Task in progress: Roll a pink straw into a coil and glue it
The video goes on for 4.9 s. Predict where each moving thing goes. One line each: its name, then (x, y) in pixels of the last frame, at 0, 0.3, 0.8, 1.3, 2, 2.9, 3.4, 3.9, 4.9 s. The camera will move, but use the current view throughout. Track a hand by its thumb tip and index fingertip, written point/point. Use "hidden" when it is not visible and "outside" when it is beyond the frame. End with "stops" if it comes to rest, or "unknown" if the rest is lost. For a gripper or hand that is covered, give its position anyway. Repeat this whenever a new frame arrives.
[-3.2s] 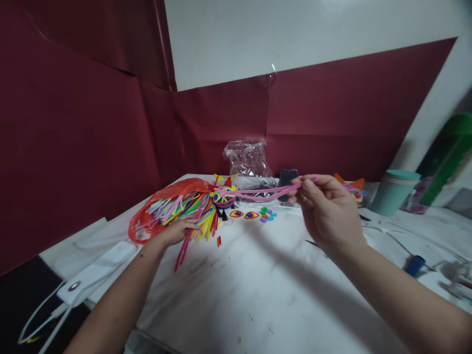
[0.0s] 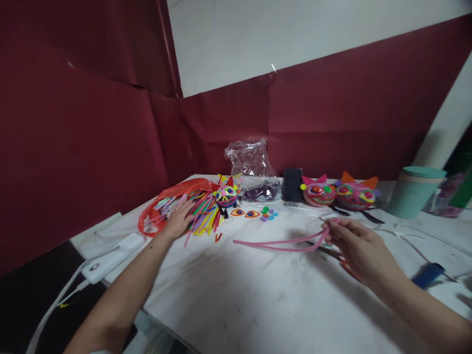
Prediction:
pink straw for coiling: (285, 249) (278, 246) (279, 244) (253, 247) (250, 241) (251, 243) (254, 243) (251, 243) (256, 239)
spare pink straw: (280, 242) (278, 236) (231, 232) (244, 238) stops
left hand: (195, 214)/(196, 203) (225, 214)/(229, 209) (266, 222)/(269, 224) (295, 249)/(293, 255) (292, 246)/(287, 254) (294, 255)/(291, 258) (297, 250)/(293, 255) (291, 257)/(287, 260) (294, 251)/(292, 257)
right hand: (330, 224)/(330, 224) (328, 223)/(326, 222) (315, 228)/(314, 229) (299, 243)/(300, 244) (300, 243)/(299, 244) (304, 256)/(301, 261) (297, 250)/(298, 252) (301, 259)/(296, 263) (300, 248)/(299, 254)

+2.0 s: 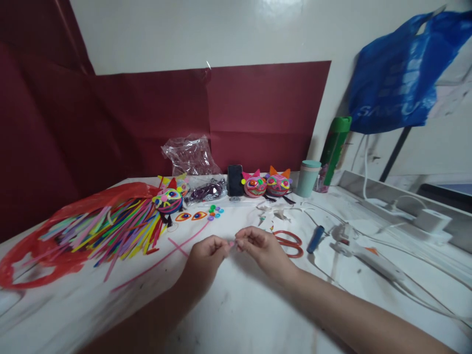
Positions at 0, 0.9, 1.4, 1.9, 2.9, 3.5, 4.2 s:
pink straw for coiling: (187, 255) (189, 256) (191, 256) (190, 256) (195, 250) (236, 221) (218, 276)
left hand: (231, 246)/(227, 256) (233, 255)/(230, 259) (234, 250)/(231, 256) (230, 258)/(228, 261) (233, 251)/(231, 258) (195, 250)/(208, 246) (234, 252)/(234, 257)
right hand: (237, 242)/(236, 242) (241, 253)/(239, 260) (234, 250)/(235, 252) (239, 258)/(234, 264) (237, 248)/(236, 254) (276, 199)/(276, 204) (236, 246)/(236, 249)

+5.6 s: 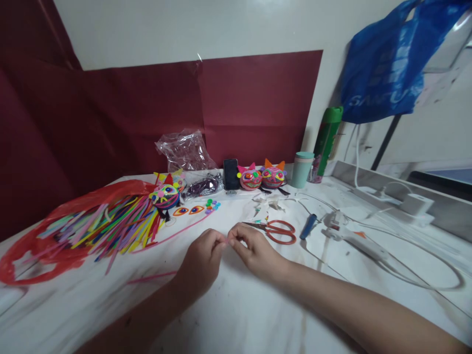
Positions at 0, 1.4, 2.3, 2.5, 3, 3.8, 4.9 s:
pink straw for coiling: (173, 273) (175, 266) (178, 259) (178, 259) (178, 261) (178, 262) (178, 266)

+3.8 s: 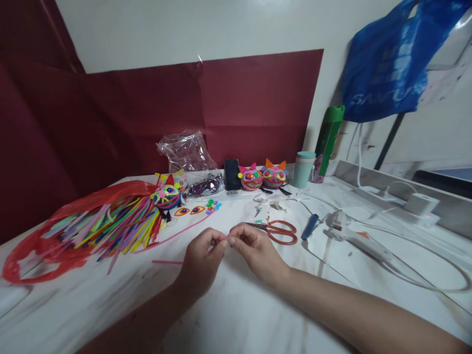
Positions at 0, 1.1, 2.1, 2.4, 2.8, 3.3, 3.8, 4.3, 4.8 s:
pink straw for coiling: (178, 263) (179, 266) (172, 273) (177, 267) (175, 275) (176, 267) (226, 240) (223, 246) (170, 283)
right hand: (228, 239)/(230, 242) (230, 239)/(231, 243) (232, 240)/(232, 247) (234, 248)/(231, 254) (229, 241)/(228, 245) (232, 243)/(231, 253) (232, 239)/(232, 246) (235, 247)/(231, 254) (231, 241)/(231, 247)

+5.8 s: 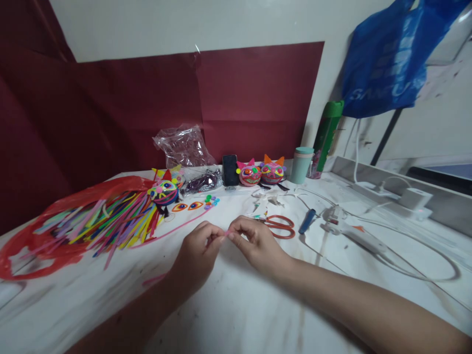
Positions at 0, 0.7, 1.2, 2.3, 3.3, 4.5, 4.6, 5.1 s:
pink straw for coiling: (225, 234) (223, 233) (222, 235) (224, 233) (224, 233) (219, 249) (219, 252) (218, 248)
left hand: (221, 236)/(222, 243) (221, 236)/(222, 243) (220, 237)/(222, 247) (222, 236)/(221, 243) (223, 238)/(223, 244) (215, 253)/(216, 261) stops
right hand: (229, 234)/(230, 241) (228, 234)/(227, 239) (229, 237)/(229, 243) (227, 235)/(228, 240) (228, 236)/(228, 241) (224, 249)/(224, 256) (227, 253)/(224, 260) (217, 249)/(221, 253)

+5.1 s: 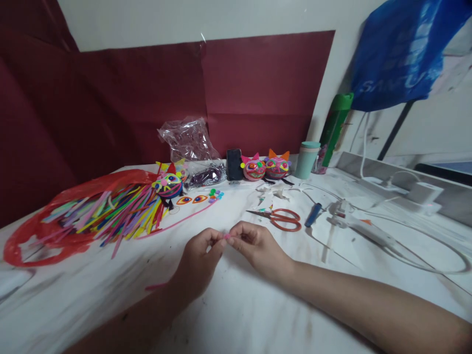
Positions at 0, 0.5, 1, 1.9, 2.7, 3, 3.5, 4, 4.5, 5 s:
right hand: (226, 238)/(229, 242) (230, 239)/(235, 245) (225, 242)/(228, 245) (229, 239)/(228, 242) (228, 238)/(229, 243) (234, 242)/(233, 248) (226, 240)/(229, 243) (232, 240)/(234, 249) (227, 240)/(229, 243) (235, 245)/(232, 251)

